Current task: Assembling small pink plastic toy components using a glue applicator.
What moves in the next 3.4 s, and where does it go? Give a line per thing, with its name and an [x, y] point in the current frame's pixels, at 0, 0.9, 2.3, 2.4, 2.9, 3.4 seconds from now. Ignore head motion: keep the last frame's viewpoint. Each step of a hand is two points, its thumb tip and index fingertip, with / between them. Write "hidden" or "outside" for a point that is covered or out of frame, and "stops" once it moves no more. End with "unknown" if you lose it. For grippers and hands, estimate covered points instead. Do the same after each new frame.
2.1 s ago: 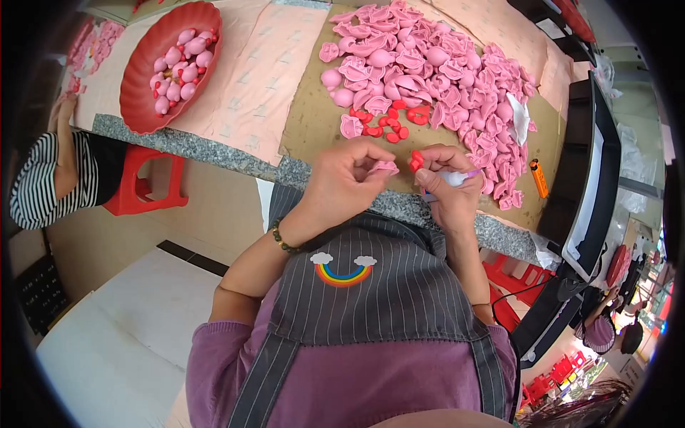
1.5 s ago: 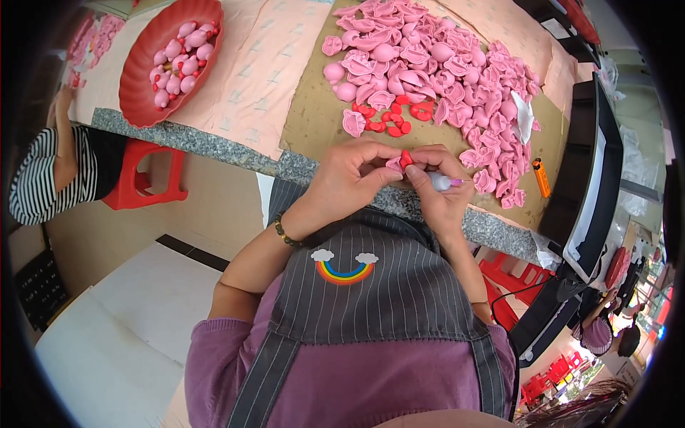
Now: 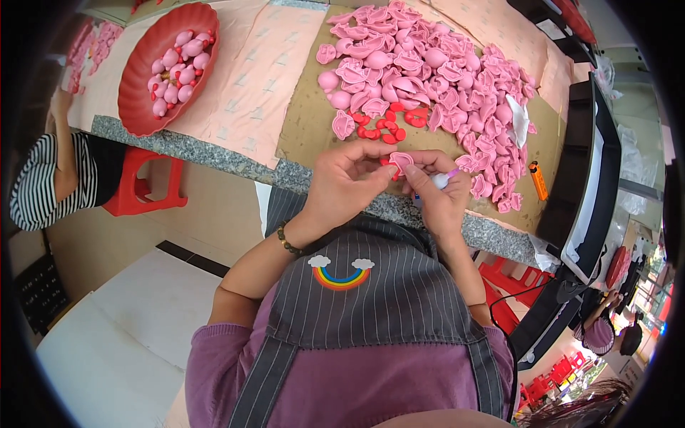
translucent glue bottle with purple nozzle: [439, 181] [438, 184] [430, 203] [449, 191] [443, 181] [436, 175]
pink plastic toy half-shell: [401, 162] [387, 151] [415, 72] [413, 94] [400, 158] [382, 141]
red plastic toy feet piece: [391, 168] [372, 149] [417, 83] [410, 105] [387, 160] [372, 150]
left hand: [390, 171]/[394, 145] [380, 155]/[376, 118] [409, 79]/[413, 62] [402, 101]/[409, 84] [396, 167]/[402, 150] [372, 152]/[379, 126]
right hand: [409, 167]/[404, 159] [405, 178]/[409, 151] [387, 213]/[387, 186] [413, 189]/[421, 163] [410, 165]/[409, 152] [421, 184]/[425, 159]

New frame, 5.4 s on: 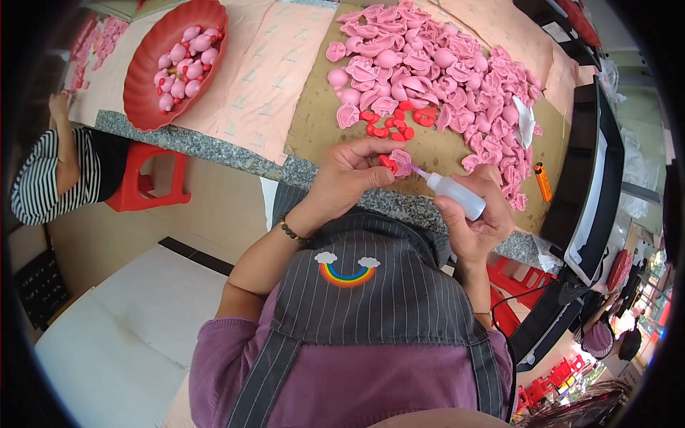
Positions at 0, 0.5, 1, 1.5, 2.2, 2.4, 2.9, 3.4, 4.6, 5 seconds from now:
pink plastic toy half-shell: [400, 163] [401, 164] [401, 165] [401, 165] [400, 165] [400, 164] [398, 160] [394, 155] stops

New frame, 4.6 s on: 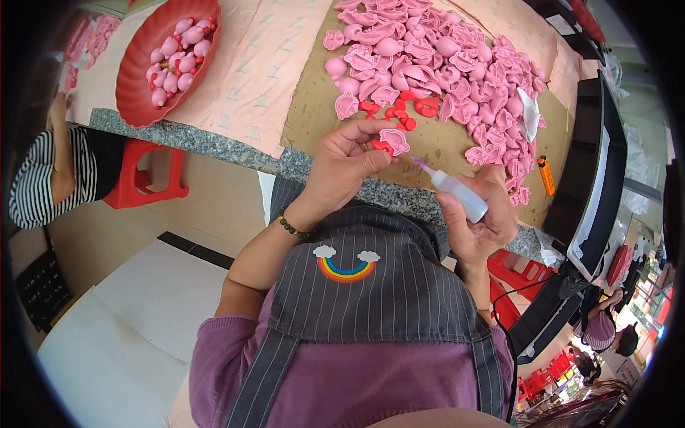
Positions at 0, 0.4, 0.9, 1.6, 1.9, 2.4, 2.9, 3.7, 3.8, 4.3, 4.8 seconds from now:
red plastic toy feet piece: [382, 148] [383, 148] [382, 147] [381, 147] [382, 148] [382, 150] [385, 155] [387, 157] [388, 159] [389, 160] [379, 160]
left hand: [387, 156]/[392, 123] [388, 157]/[392, 123] [387, 156]/[391, 124] [384, 156]/[392, 124] [384, 154]/[392, 124] [384, 159]/[394, 125] [387, 168]/[393, 129] [388, 170]/[394, 130] [390, 171]/[394, 132] [392, 174]/[397, 133] [385, 172]/[389, 132]

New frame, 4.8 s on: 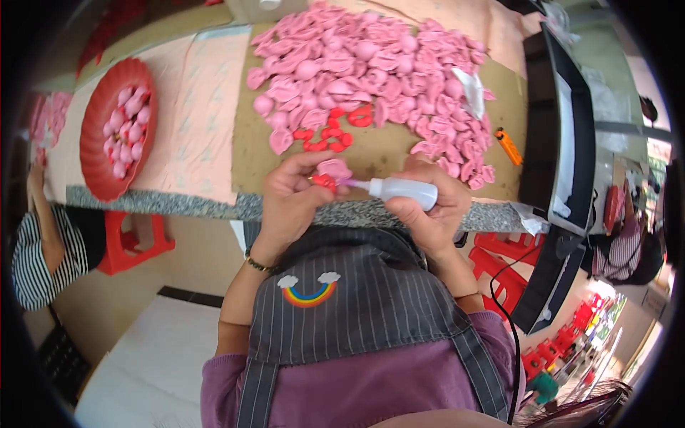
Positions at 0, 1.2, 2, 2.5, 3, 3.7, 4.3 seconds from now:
translucent glue bottle with purple nozzle: [400, 192] [514, 153] [511, 128] [517, 132] [433, 184] [427, 194] [420, 200]
pink plastic toy half-shell: [334, 170] [330, 170] [329, 169] [340, 167] [369, 157] [373, 169] [373, 170]
red plastic toy feet piece: [324, 183] [320, 181] [318, 181] [329, 178] [357, 165] [364, 175] [369, 177]
pink plastic toy half-shell: [488, 95] [488, 95] [496, 124] [495, 116] [393, 170] [376, 179] [367, 184]
left hand: [332, 194]/[329, 152] [323, 190]/[325, 153] [323, 189]/[324, 152] [330, 178]/[335, 151] [354, 167]/[363, 141] [362, 179]/[371, 153] [370, 187]/[373, 157]
right hand: [383, 197]/[399, 180] [497, 149]/[497, 137] [492, 128]/[492, 123] [486, 119]/[488, 101] [401, 174]/[405, 154] [392, 180]/[399, 157] [391, 182]/[392, 163]

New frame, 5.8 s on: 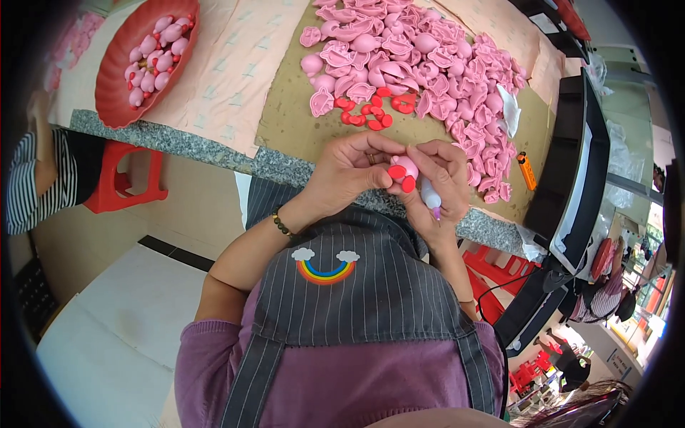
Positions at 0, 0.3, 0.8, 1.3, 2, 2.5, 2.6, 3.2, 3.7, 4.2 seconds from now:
translucent glue bottle with purple nozzle: [430, 196] [429, 199] [425, 203] [426, 205] [415, 182] [421, 185] [433, 189] [520, 130] [400, 165] [406, 167]
pink plastic toy half-shell: [400, 165] [398, 172] [397, 177] [398, 178] [391, 159] [388, 167] [382, 169] [353, 147] hidden hidden
red plastic toy feet piece: [402, 178] [403, 184] [403, 185] [403, 187] [392, 160] [389, 170] [388, 174] [366, 149] hidden hidden
pink plastic toy half-shell: [409, 167] [407, 173] [407, 175] [407, 177] [400, 157] [398, 165] [389, 166] [356, 140] hidden hidden
crumpled white tissue: [510, 109] [510, 109] [510, 109] [510, 109] [510, 109] [510, 109] [510, 109] [506, 107] [362, 136] [371, 149]
left hand: [392, 177]/[400, 151] [392, 182]/[394, 160] [390, 182]/[394, 166] [391, 183]/[394, 166] [380, 159]/[395, 114] [387, 174]/[389, 124] [386, 184]/[390, 132] [356, 159]/[346, 96] [364, 154]/[361, 85] [373, 170]/[374, 110]
right hand: [393, 178]/[415, 148] [386, 190]/[405, 155] [388, 191]/[407, 157] [388, 190]/[407, 159] [373, 181]/[399, 138] [382, 189]/[398, 145] [391, 197]/[405, 151] [515, 118]/[521, 112] [384, 143]/[384, 128] [379, 155]/[383, 152]

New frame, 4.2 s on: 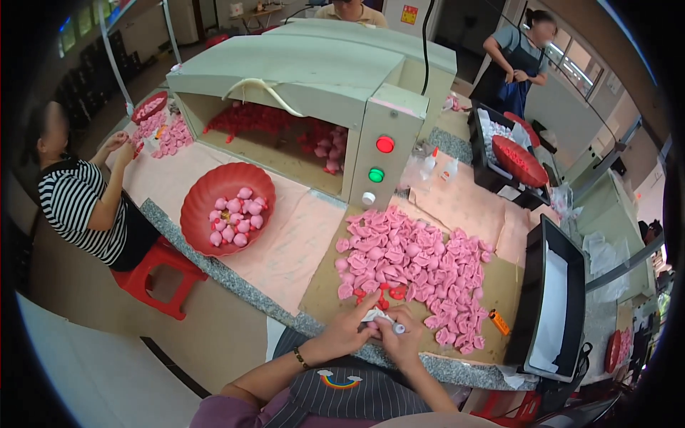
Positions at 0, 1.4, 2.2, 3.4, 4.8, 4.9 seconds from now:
translucent glue bottle with purple nozzle: [398, 327] [384, 316] [401, 337] stops
crumpled white tissue: [375, 316] [375, 301] [389, 316] [379, 320] [388, 326] [390, 332]
left hand: [376, 330]/[378, 290] [360, 320]/[363, 287] [374, 326]/[382, 299] [378, 327]/[393, 293] [379, 322]/[384, 291] [382, 328]/[388, 303]
right hand: [380, 320]/[383, 318] [382, 313]/[393, 308] [382, 330]/[399, 329] [386, 322]/[389, 317] [383, 334]/[396, 304] [383, 335]/[398, 305]

